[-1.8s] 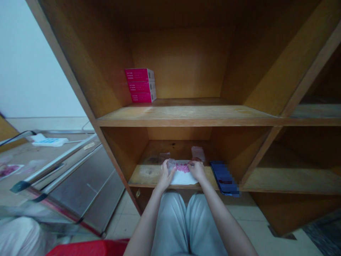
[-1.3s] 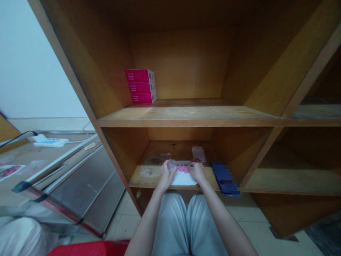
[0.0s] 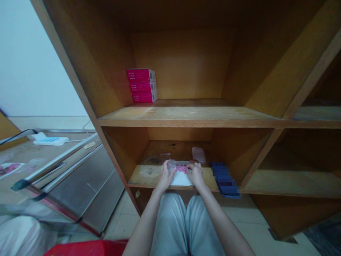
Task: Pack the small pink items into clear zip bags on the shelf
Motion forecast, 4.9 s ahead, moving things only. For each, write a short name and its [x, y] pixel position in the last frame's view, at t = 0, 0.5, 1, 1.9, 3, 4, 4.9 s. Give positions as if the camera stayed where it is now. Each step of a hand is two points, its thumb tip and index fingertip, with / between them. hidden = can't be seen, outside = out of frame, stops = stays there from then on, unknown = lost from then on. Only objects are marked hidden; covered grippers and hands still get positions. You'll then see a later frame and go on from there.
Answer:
right hand: [188, 168]/[186, 168] [188, 169]/[186, 170] [179, 158]/[178, 158] [193, 170]/[190, 170] [180, 157]/[176, 160] [192, 171]/[190, 172] [189, 164]/[187, 164]

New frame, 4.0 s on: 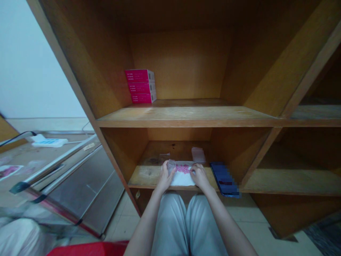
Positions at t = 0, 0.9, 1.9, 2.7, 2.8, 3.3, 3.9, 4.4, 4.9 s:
clear zip bag: [171, 167] [171, 167] [171, 167] [170, 168] [169, 168] [172, 173] [173, 176] [173, 176] [172, 179]
left hand: [174, 169]/[170, 161] [174, 169]/[170, 161] [174, 169]/[170, 161] [175, 171]/[169, 161] [173, 170]/[168, 161] [169, 167]/[169, 167] [170, 168]/[170, 170] stops
right hand: [192, 171]/[190, 172] [189, 165]/[187, 164] [189, 162]/[188, 162] [176, 168]/[176, 169] [177, 167]/[176, 169] [178, 164]/[177, 168] [178, 167]/[178, 171] [176, 168]/[176, 170] [173, 170]/[174, 171]

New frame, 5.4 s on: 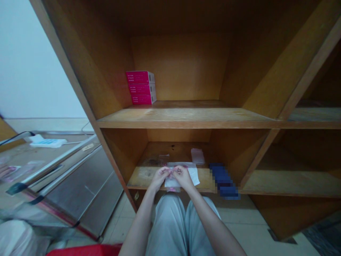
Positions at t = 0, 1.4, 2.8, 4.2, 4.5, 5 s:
clear zip bag: [172, 181] [174, 173] [164, 159] stops
left hand: [171, 171]/[171, 174] [169, 169]/[171, 171] [160, 158]/[159, 157] [157, 158]/[157, 156] stops
right hand: [173, 172]/[173, 174] [183, 164]/[181, 161] [194, 166]/[192, 165] [194, 159]/[201, 154] [196, 160]/[199, 154] [199, 160]/[198, 152]

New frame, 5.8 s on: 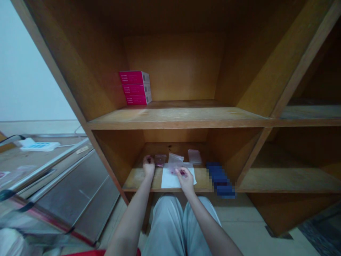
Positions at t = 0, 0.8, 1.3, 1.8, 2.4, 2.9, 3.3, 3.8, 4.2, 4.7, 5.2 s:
clear zip bag: [175, 162] [171, 166] [173, 171] [173, 172] [174, 173] [175, 175] [172, 174] [168, 170] stops
left hand: [151, 158]/[151, 156] [168, 168]/[164, 164] [171, 170]/[173, 172] [172, 170]/[174, 173] [174, 174]/[175, 176] [174, 177]/[178, 174] [172, 180]/[175, 168] [170, 173]/[167, 165] [170, 174]/[167, 164] [169, 175]/[165, 164] [168, 176]/[167, 166]
right hand: [178, 170]/[178, 171] [174, 175]/[173, 175] [176, 173]/[173, 169] [176, 175]/[172, 172] [178, 174]/[177, 175] [174, 176]/[173, 170] [176, 175]/[175, 172] [183, 172]/[184, 169] [188, 164]/[187, 162] [187, 168]/[184, 170] [188, 168]/[184, 169]

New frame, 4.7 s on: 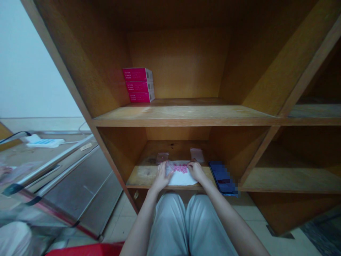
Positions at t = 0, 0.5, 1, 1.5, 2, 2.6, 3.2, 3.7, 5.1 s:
right hand: [190, 166]/[186, 168] [191, 166]/[187, 167] [187, 159]/[184, 160] [181, 159]/[177, 159] [191, 168]/[186, 168] [183, 158]/[181, 158] [190, 163]/[185, 162] [189, 166]/[185, 166] [189, 166]/[185, 167]

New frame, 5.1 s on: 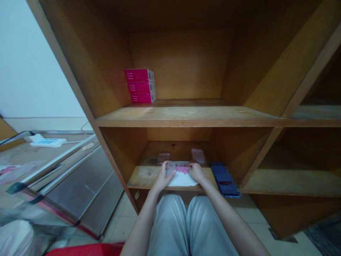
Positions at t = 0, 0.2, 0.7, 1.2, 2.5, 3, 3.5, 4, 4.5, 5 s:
right hand: [190, 167]/[186, 168] [190, 167]/[186, 168] [185, 162]/[183, 162] [181, 160]/[178, 161] [178, 159]/[174, 161] [186, 167]/[183, 168] [184, 164]/[182, 164] [178, 161]/[176, 164] [188, 166]/[185, 170] [190, 168]/[187, 170]

